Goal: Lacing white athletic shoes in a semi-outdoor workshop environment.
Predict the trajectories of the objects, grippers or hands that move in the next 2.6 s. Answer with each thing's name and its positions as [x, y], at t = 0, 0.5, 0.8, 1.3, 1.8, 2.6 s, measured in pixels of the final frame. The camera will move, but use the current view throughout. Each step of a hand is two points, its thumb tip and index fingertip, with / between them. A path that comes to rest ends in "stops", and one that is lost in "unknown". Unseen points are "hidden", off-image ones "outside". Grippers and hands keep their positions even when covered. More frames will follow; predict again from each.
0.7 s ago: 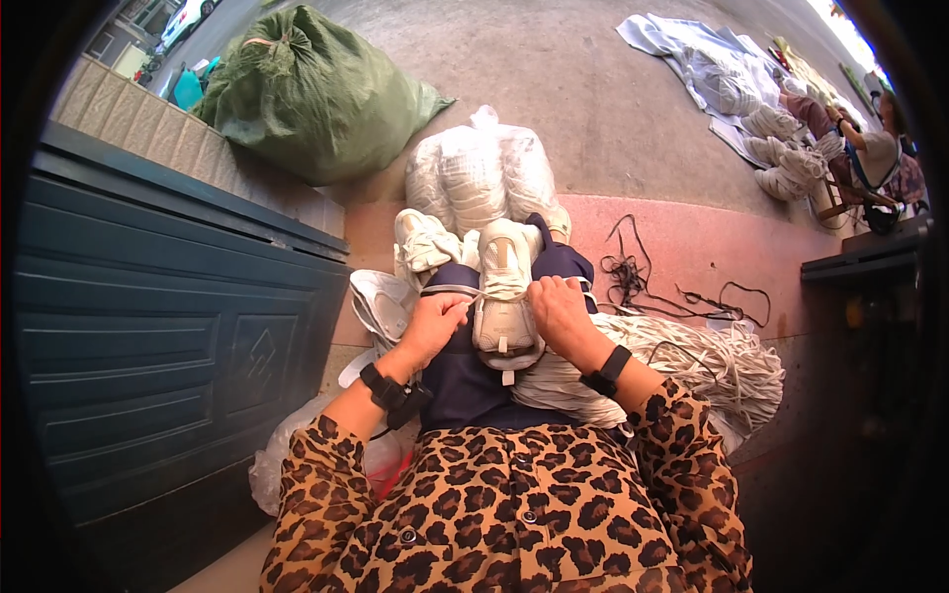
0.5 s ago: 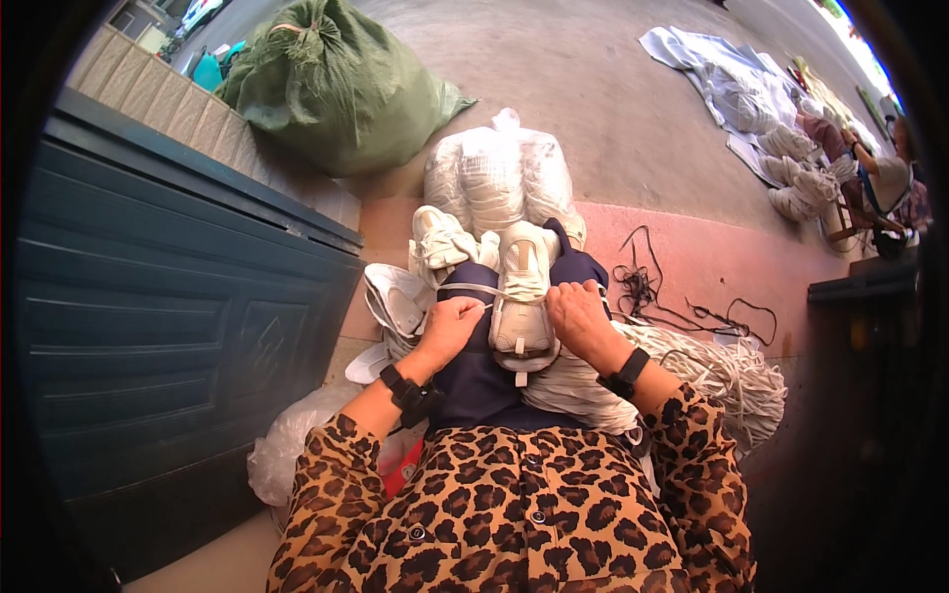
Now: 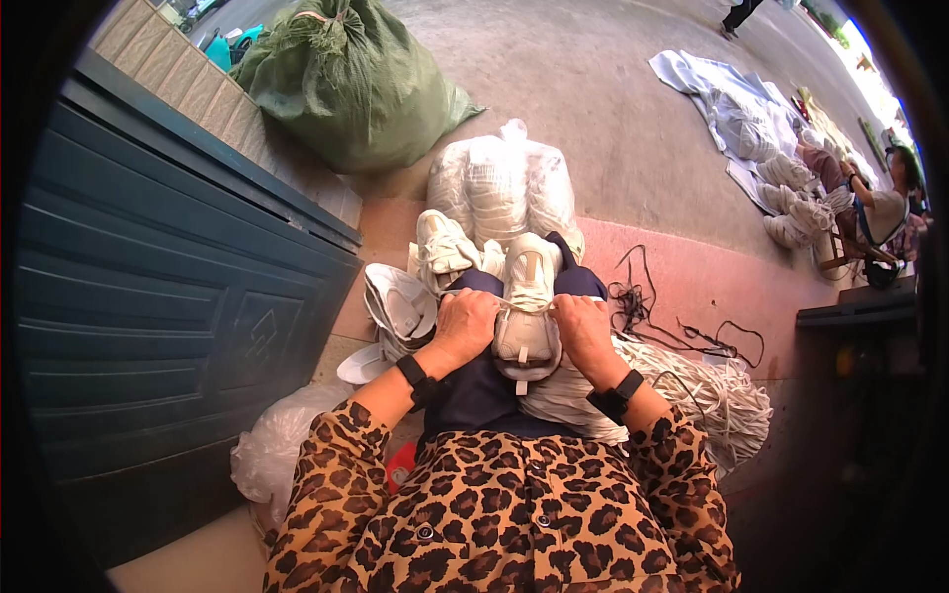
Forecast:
left hand: [496, 308]/[493, 308] [506, 328]/[497, 317] [491, 320]/[497, 312] [531, 308]/[529, 307] [514, 314]/[512, 314] [507, 325]/[506, 319]
right hand: [556, 315]/[559, 309] [542, 329]/[559, 318] [555, 322]/[553, 317] [556, 321]/[555, 315] [552, 316]/[549, 311] [538, 317]/[542, 299]

